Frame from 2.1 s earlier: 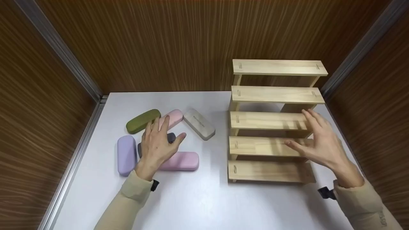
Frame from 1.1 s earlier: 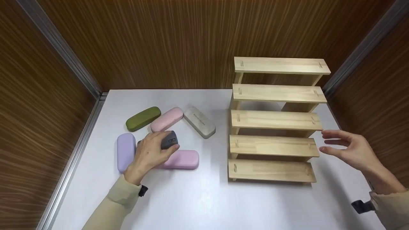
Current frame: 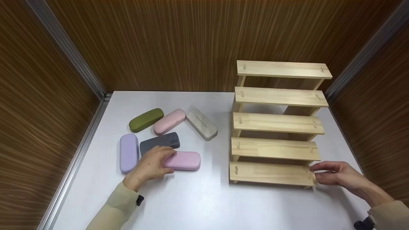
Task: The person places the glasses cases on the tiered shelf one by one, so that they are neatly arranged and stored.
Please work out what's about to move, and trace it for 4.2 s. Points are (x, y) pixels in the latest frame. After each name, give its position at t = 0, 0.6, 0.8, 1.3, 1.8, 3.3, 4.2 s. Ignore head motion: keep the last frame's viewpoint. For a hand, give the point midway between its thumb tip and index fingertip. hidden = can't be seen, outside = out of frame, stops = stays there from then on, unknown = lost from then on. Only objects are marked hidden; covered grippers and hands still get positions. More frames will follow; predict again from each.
large pink glasses case: (179, 160) (179, 160) (179, 161) (180, 160) (183, 158) (202, 120) (240, 96)
left hand: (178, 160) (177, 159) (177, 159) (178, 159) (181, 157) (198, 119) (234, 94)

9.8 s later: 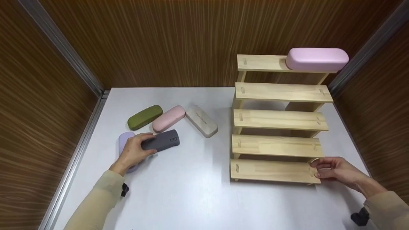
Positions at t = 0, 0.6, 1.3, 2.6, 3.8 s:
dark gray glasses case: (160, 141) (161, 141) (163, 142) (182, 112) (221, 66)
left hand: (160, 142) (161, 143) (163, 142) (182, 114) (219, 67)

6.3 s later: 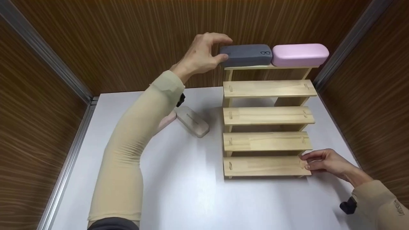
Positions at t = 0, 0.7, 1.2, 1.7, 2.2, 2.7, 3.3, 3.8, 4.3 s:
lavender glasses case: hidden (121, 159) (121, 159) (121, 159) (121, 159) (121, 157) (120, 156) (119, 156) (124, 151)
left hand: (233, 49) (196, 74) (158, 95) (131, 123) (124, 144) (125, 151) (119, 159) (118, 158) (124, 151)

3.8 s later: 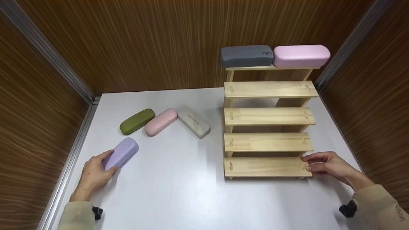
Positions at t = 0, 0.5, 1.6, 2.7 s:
lavender glasses case: (120, 155) (125, 150) (160, 131) (223, 104)
left hand: (119, 157) (125, 150) (159, 131) (220, 102)

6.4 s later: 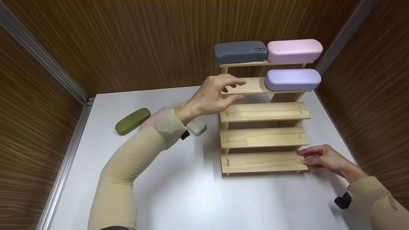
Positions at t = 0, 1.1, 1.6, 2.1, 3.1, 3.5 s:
left hand: (247, 88) (172, 98) (156, 112) (154, 122) stops

